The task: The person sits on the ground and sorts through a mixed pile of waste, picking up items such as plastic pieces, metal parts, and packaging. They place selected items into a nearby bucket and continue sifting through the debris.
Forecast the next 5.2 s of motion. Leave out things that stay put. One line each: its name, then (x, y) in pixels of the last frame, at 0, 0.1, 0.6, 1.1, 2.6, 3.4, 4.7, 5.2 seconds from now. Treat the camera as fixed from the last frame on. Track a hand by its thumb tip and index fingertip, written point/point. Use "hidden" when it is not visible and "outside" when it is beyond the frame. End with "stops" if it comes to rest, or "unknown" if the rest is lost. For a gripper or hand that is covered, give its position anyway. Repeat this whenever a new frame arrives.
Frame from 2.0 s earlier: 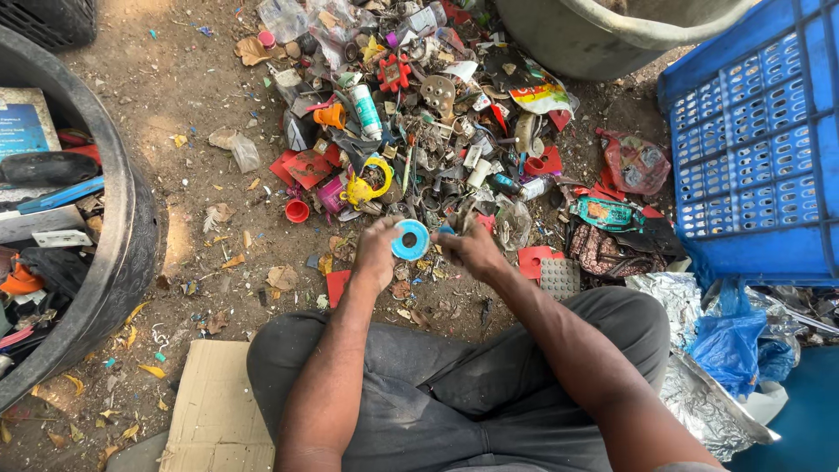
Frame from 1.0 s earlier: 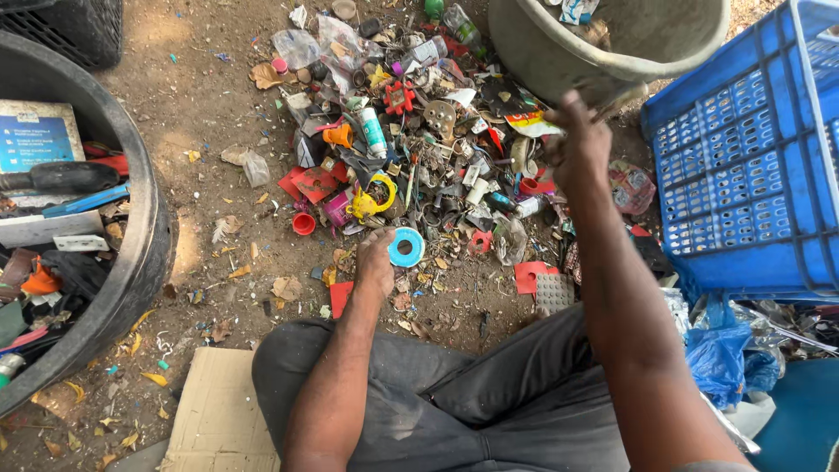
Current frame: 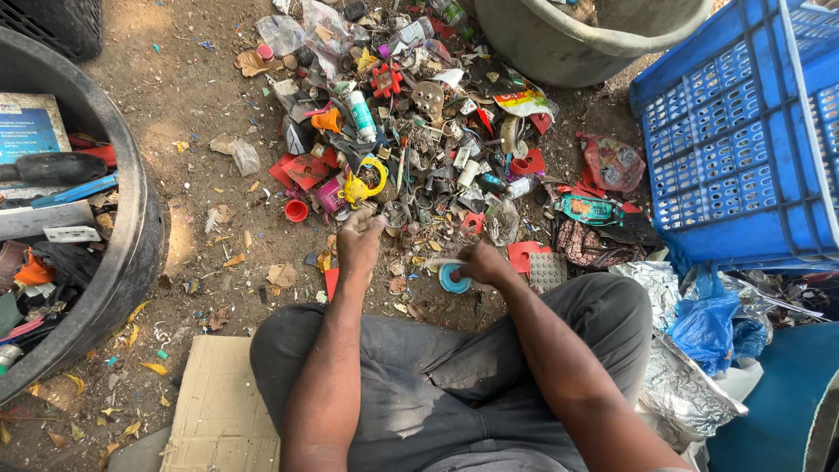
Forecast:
blue tape spool: (455, 277) (450, 266) (426, 254) hidden hidden hidden hidden hidden
red square plate with a hole: (473, 223) (473, 223) (473, 223) (473, 223) (473, 223) (472, 227) hidden (587, 250)
left hand: (387, 221)/(377, 213) (384, 222)/(381, 218) (416, 249)/(418, 242) (407, 249)/(409, 241) (330, 231)/(325, 226) (359, 227)/(354, 222) (372, 236)/(368, 235) (374, 236)/(370, 234)
right hand: (448, 275)/(453, 264) (456, 265)/(460, 260) (440, 250)/(433, 241) (447, 250)/(443, 229) (476, 228)/(484, 217) (460, 232)/(477, 232) (524, 161)/(534, 177) (477, 217)/(476, 206)

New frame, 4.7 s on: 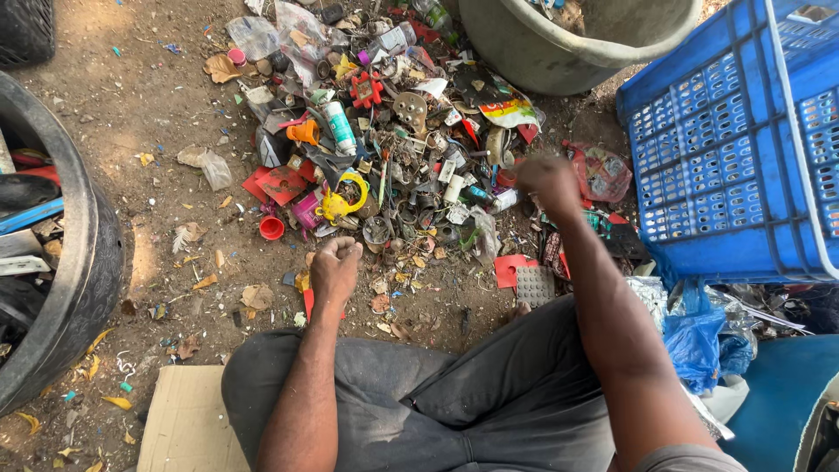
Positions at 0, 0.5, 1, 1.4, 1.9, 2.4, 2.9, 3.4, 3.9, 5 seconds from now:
bunch of white plastic pieces: hidden hidden (385, 265) (385, 266) (378, 265) (374, 268) (375, 260) (366, 254) outside hidden
green and black wrapper: hidden hidden hidden hidden hidden hidden (471, 228) (448, 206) (452, 225) (452, 225)
left hand: (358, 244)/(354, 241) (360, 243)/(355, 240) (392, 245)/(396, 244) (375, 239)/(389, 244) (360, 235)/(381, 245) (367, 239)/(378, 238) (376, 250)/(378, 236) (353, 234)/(365, 233) outside (408, 258)/(399, 238)
right hand: (514, 166)/(524, 182) (465, 221)/(465, 209) (479, 230)/(490, 230) (457, 213)/(461, 208) (473, 191)/(478, 179) (438, 203)/(444, 196) (479, 188)/(476, 180) (441, 228)/(452, 225) (243, 150)/(248, 136) (431, 240)/(431, 242)

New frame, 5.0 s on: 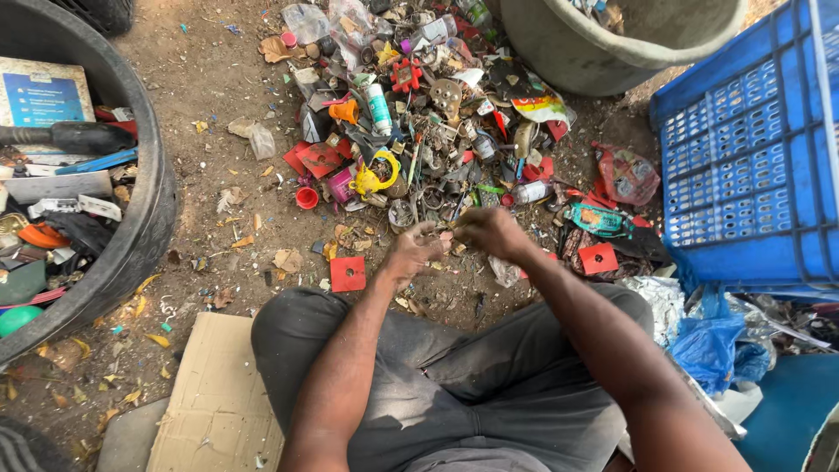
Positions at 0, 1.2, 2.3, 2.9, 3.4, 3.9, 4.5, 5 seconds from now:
clear square plastic case: hidden (406, 229) (376, 228) (365, 218) (366, 232) stops
small teal plastic piece: hidden hidden (478, 225) (478, 225) (475, 227) (473, 229) (408, 260) (414, 252)
left hand: (441, 244)/(434, 225) (399, 224)/(394, 224) (369, 222)/(350, 219) (381, 214)/(370, 210) (412, 217)/(420, 230) (407, 217)/(415, 224) (414, 220)/(421, 227) (404, 213)/(423, 229)
right hand: (464, 230)/(464, 233) (439, 237)/(436, 234) (453, 257)/(452, 245) (486, 254)/(477, 236) (463, 235)/(462, 214) (483, 229)/(477, 230) (461, 252)/(475, 259) (450, 228)/(452, 229)

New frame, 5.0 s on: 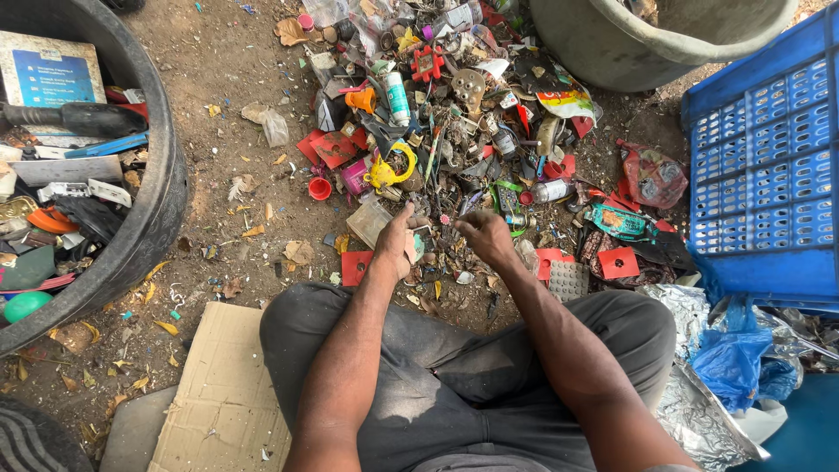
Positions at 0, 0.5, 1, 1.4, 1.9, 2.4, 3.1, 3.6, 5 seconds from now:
clear square plastic case: (370, 220) (370, 220) (370, 220) (434, 193) hidden hidden hidden hidden hidden
small teal plastic piece: (418, 244) (391, 242) (365, 240) hidden hidden hidden hidden hidden hidden
left hand: (409, 204)/(427, 220) (426, 231)/(427, 204) (284, 207)/(281, 200) (301, 198)/(300, 193) (337, 188)/(339, 188) (346, 186)/(349, 186) (359, 187)/(363, 191) (366, 184)/(370, 186) (420, 261)/(414, 258)
right hand: (455, 221)/(457, 222) (433, 231)/(423, 229) (375, 242)/(376, 236) (445, 214)/(439, 207) (423, 238)/(422, 228) (414, 231)/(417, 228) (452, 198)/(446, 200) (427, 231)/(432, 219) (460, 207)/(456, 206)

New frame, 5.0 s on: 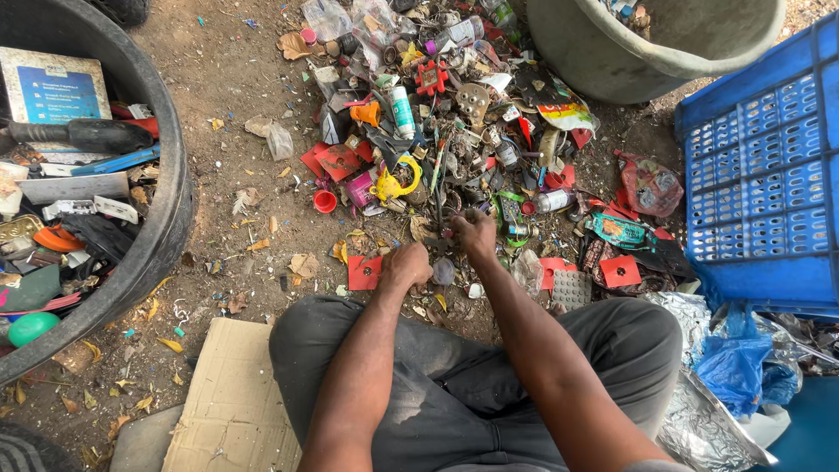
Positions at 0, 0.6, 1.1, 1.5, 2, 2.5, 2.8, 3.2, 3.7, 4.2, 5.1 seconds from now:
small clear plastic cup: (443, 271) (443, 271) (443, 271) (443, 271) (436, 275) (420, 222) (421, 222) (434, 229) (487, 229) hidden hidden
left hand: (421, 274)/(415, 271) (387, 212)/(383, 216) (429, 229)/(428, 234) (420, 226)/(419, 228) (423, 268)/(416, 268) (408, 225)/(402, 226) (409, 226)/(404, 228) (421, 228)/(415, 231) (415, 215)/(415, 220) (422, 223)/(420, 230) (407, 211)/(411, 215)
right hand: (459, 219)/(456, 219) (460, 214)/(471, 198) (485, 229)/(485, 228) (549, 155)/(547, 154) (469, 229)/(463, 225) (505, 234)/(505, 202) (457, 234)/(455, 233) (470, 219)/(467, 222) (498, 212)/(489, 211) (483, 227)/(500, 237) (457, 222)/(468, 223)

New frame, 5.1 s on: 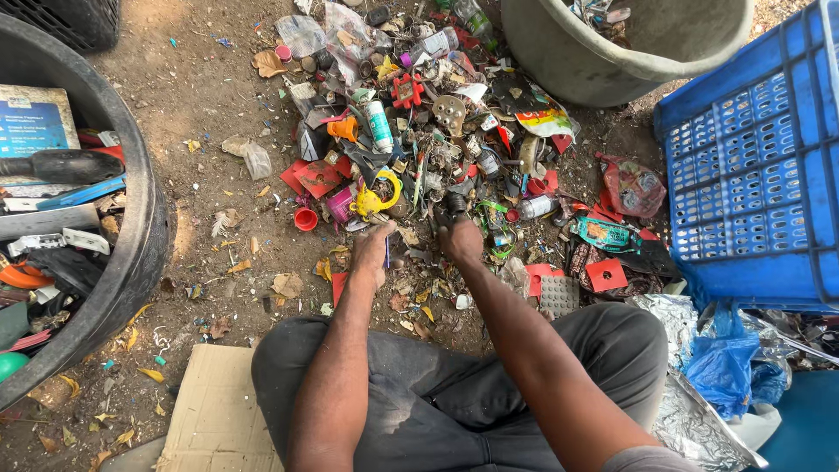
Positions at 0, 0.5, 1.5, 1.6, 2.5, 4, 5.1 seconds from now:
purple plastic strip: (387, 252) (393, 252) (396, 234) (379, 233) (391, 250) (403, 265) (43, 188)
dark grey plastic shard: hidden hidden (426, 310) (426, 310) (426, 310) (428, 251) hidden
left hand: (393, 224)/(397, 226) (398, 217)/(404, 224) (409, 247)/(411, 239) (397, 237)/(397, 228) (389, 217)/(399, 225) (383, 211)/(409, 223) (99, 242)/(138, 197)
right hand: (445, 230)/(456, 231) (461, 258)/(461, 265) (454, 259)/(457, 255) (455, 257)/(459, 254) (442, 229)/(439, 230) (453, 239)/(463, 215) (439, 247)/(440, 232)

